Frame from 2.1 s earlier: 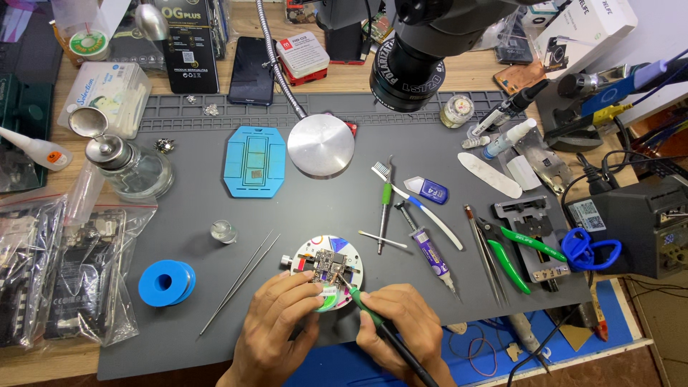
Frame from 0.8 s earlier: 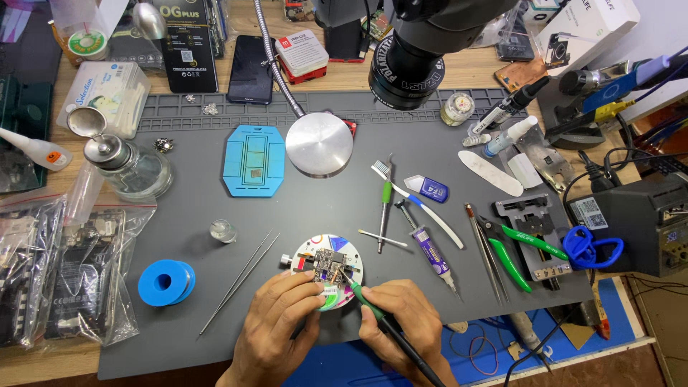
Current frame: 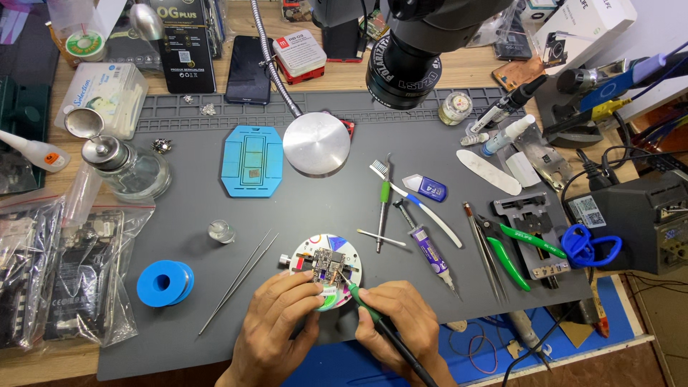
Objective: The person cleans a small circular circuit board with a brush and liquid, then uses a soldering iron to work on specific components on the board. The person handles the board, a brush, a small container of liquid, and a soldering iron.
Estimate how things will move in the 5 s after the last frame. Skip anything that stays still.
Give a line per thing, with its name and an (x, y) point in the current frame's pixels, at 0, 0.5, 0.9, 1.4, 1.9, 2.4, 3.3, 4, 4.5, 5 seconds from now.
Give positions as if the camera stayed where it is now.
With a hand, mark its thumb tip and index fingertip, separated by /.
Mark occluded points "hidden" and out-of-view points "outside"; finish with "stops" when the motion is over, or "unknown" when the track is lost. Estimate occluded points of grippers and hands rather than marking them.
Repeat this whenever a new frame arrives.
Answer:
green-handled soldering iron: (385, 326) (383, 325) (384, 325) (384, 325) (384, 326) (384, 326) (406, 309) (420, 300) (403, 313) (409, 307)
green desoldering wick spool: (327, 297) (326, 297) (326, 297) (327, 297) (327, 296) (327, 296) (279, 265) (282, 291) (304, 281) (309, 315)
round white holder with circuit board: (326, 272) (326, 272) (326, 272) (326, 272) (326, 272) (326, 272) (326, 272) (345, 303) (345, 306) (351, 291)
left hand: (318, 309)/(321, 301) (318, 308)/(320, 301) (316, 310)/(320, 301) (317, 307)/(320, 299) (317, 308)/(321, 300) (318, 307)/(321, 299) (283, 281)/(278, 262) (287, 304)/(287, 286) (302, 294)/(302, 285) (309, 330)/(307, 315)
right hand: (359, 308)/(363, 296) (360, 308)/(363, 295) (358, 308)/(361, 295) (360, 307)/(364, 296) (360, 307)/(364, 296) (360, 308)/(364, 297) (388, 304)/(386, 276) (389, 288)/(407, 274) (363, 341)/(382, 290) (361, 330)/(390, 283)

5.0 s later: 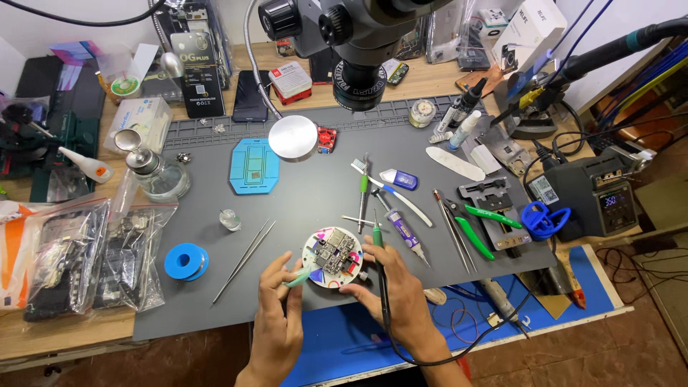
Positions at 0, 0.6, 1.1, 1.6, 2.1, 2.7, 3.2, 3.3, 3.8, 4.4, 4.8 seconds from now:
green-handled soldering iron: (381, 269) (363, 250) (377, 244) (366, 280) (362, 279) stops
green desoldering wick spool: (298, 277) (310, 291) (318, 277) stops
round white holder with circuit board: (332, 258) (327, 252) (329, 243) stops
left hand: (299, 290)/(297, 277) (308, 302)/(309, 296) (313, 287)/(318, 278) (309, 286)/(318, 277) (310, 287)/(319, 278) (311, 286)/(319, 278) (310, 286)/(317, 277) stops
right hand: (343, 292)/(363, 249) (335, 286)/(343, 233) (368, 257)/(361, 225) (352, 279)/(347, 260) (348, 280)/(343, 262) stops

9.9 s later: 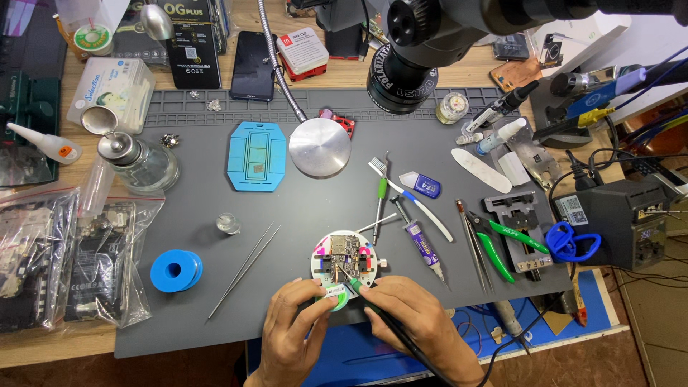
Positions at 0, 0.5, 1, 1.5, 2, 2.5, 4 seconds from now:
green-handled soldering iron: (383, 315) (383, 314) (383, 314) (383, 314) (386, 317) (387, 316) (405, 310)
green desoldering wick spool: (333, 297) (334, 296) (332, 296) (332, 296) (338, 300) (336, 297) (354, 333)
left hand: (324, 308)/(332, 299) (324, 307)/(331, 300) (323, 309)/(331, 300) (323, 308)/(331, 299) (327, 311)/(335, 304) (325, 309)/(333, 301) (347, 348)/(357, 341)
right hand: (369, 309)/(362, 291) (369, 308)/(362, 290) (368, 308)/(361, 290) (368, 307)/(361, 288) (371, 312)/(365, 293) (372, 310)/(366, 293) (385, 305)/(375, 291)

